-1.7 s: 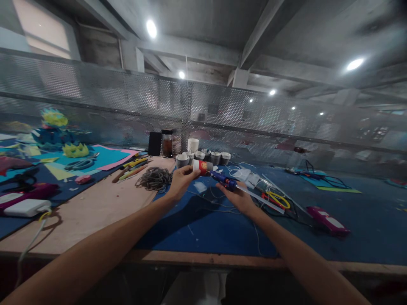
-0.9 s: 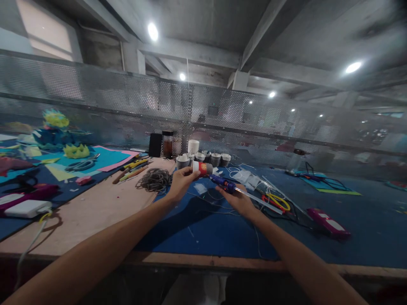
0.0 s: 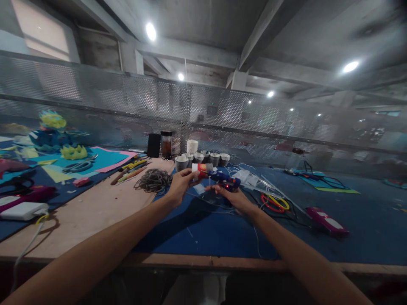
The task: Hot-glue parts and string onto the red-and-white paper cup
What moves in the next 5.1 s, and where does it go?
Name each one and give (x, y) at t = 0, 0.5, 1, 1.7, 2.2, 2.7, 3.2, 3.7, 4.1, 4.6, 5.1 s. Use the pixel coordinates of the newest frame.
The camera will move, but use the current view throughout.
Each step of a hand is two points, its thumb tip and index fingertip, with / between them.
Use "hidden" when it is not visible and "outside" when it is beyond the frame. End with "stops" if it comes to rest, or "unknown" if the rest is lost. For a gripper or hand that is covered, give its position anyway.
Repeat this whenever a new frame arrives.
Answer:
red-and-white paper cup wrapped with gray string: (202, 171) (209, 178) (215, 186) (214, 184) (211, 182) (203, 172) stops
blue hot glue gun: (227, 180) (235, 176) (236, 172) (236, 173) (236, 173) (233, 178) (227, 181) stops
left hand: (201, 171)/(200, 173) (210, 181)/(209, 181) (212, 188)/(212, 190) (211, 186)/(209, 188) (211, 181)/(211, 181) (203, 173)/(202, 174) stops
right hand: (217, 186)/(213, 192) (222, 180)/(219, 179) (226, 175)/(224, 175) (227, 175)/(226, 176) (226, 175)/(223, 175) (223, 179)/(224, 180) (218, 184)/(220, 187) (219, 183)/(222, 188) stops

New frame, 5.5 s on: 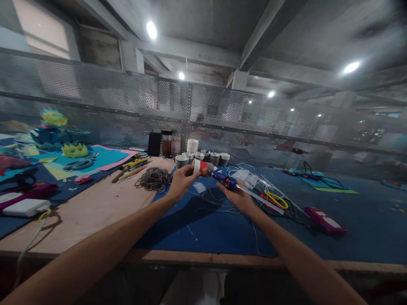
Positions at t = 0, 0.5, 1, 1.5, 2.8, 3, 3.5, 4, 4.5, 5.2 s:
red-and-white paper cup wrapped with gray string: (203, 168) (202, 167) (202, 167) (202, 167) (206, 173) (202, 170) (202, 170) (203, 171) (212, 180) (216, 184)
blue hot glue gun: (226, 180) (226, 180) (226, 182) (225, 183) (236, 175) (227, 179) (228, 178) (230, 177) (236, 176) (235, 175)
left hand: (204, 172)/(203, 170) (204, 172)/(203, 169) (202, 171)/(202, 169) (202, 171)/(202, 169) (206, 176)/(204, 175) (202, 173)/(200, 172) (202, 173)/(201, 171) (204, 175)/(202, 173) (212, 184)/(210, 183) (213, 189)/(209, 188)
right hand: (218, 183)/(222, 190) (218, 183)/(223, 192) (217, 185)/(223, 193) (217, 185)/(221, 192) (225, 177)/(222, 186) (216, 185)/(214, 184) (218, 184)/(217, 185) (219, 184)/(214, 188) (224, 177)/(222, 181) (228, 177)/(227, 177)

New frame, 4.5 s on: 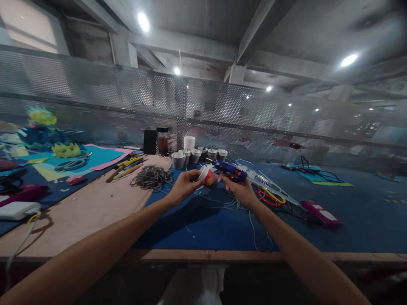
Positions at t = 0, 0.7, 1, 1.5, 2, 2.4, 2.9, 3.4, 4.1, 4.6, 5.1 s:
red-and-white paper cup wrapped with gray string: (209, 177) (213, 181) (212, 181) (211, 183) (205, 173) (200, 165) stops
blue hot glue gun: (233, 172) (232, 171) (230, 173) (230, 173) (230, 176) (225, 177) (224, 178) (224, 178) (222, 180) stops
left hand: (209, 181)/(207, 180) (210, 186)/(206, 185) (209, 185)/(206, 184) (209, 180)/(206, 184) (204, 174)/(202, 172) (200, 169)/(199, 170) (201, 169)/(200, 168) (201, 170)/(199, 168) stops
right hand: (221, 174)/(220, 178) (225, 173)/(224, 174) (226, 176)/(224, 174) (225, 175)/(224, 175) (223, 175)/(222, 174) (215, 180)/(219, 183) (215, 179)/(219, 185) (215, 180)/(221, 188) (215, 182)/(220, 189) stops

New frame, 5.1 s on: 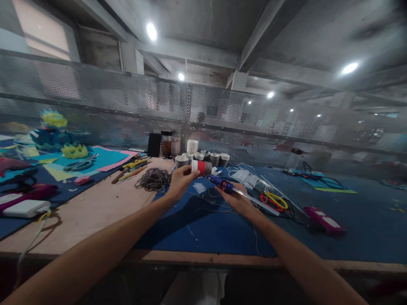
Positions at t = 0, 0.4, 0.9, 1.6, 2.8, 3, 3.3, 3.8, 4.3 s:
red-and-white paper cup wrapped with gray string: (201, 168) (201, 169) (203, 170) (206, 175) (214, 184) (214, 184) (207, 176) (201, 169) (202, 169)
blue hot glue gun: (223, 184) (229, 179) (230, 177) (234, 177) (237, 172) (237, 172) (237, 174) (232, 177) (228, 179)
left hand: (202, 171)/(200, 170) (203, 171)/(200, 170) (204, 173)/(202, 173) (207, 178)/(205, 177) (211, 186)/(209, 186) (211, 184)/(209, 186) (206, 176)/(205, 176) (201, 172)/(201, 172) (203, 173)/(203, 173)
right hand: (217, 187)/(220, 192) (218, 183)/(217, 184) (219, 182)/(215, 187) (221, 180)/(218, 186) (225, 174)/(226, 178) (225, 174)/(225, 179) (225, 176)/(222, 178) unknown

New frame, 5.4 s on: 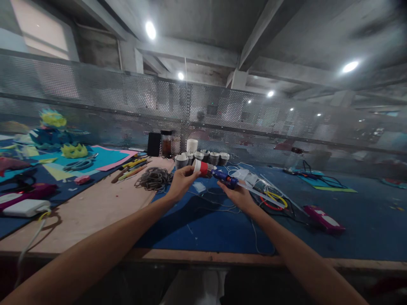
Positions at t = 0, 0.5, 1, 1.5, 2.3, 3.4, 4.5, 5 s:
red-and-white paper cup wrapped with gray string: (203, 169) (203, 168) (203, 168) (202, 168) (203, 169) (209, 178) stops
blue hot glue gun: (227, 179) (226, 179) (226, 180) (225, 181) (227, 179) (236, 172) (239, 171) (239, 171)
left hand: (203, 172)/(203, 173) (202, 171)/(202, 171) (201, 171)/(201, 172) (201, 171)/(201, 171) (203, 172)/(201, 173) (209, 180)/(209, 181) (210, 182)/(206, 184) (210, 181)/(206, 184)
right hand: (219, 181)/(222, 188) (218, 182)/(222, 189) (218, 183)/(222, 190) (218, 185)/(221, 189) (216, 185)/(213, 192) (224, 175)/(218, 176) (227, 174)/(225, 175) (227, 173)/(226, 175)

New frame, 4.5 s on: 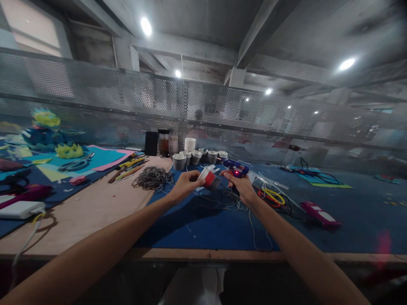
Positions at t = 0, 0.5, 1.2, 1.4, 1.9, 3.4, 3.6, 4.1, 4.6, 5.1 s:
red-and-white paper cup wrapped with gray string: (210, 179) (209, 178) (202, 170) (201, 168) stops
blue hot glue gun: (237, 169) (237, 169) (232, 171) (231, 173) (226, 177) stops
left hand: (207, 180)/(204, 183) (208, 180)/(204, 182) (201, 171)/(201, 171) stops
right hand: (225, 172)/(223, 173) (225, 172)/(224, 173) (221, 174)/(220, 173) (221, 176)/(220, 177) (216, 180)/(218, 187) stops

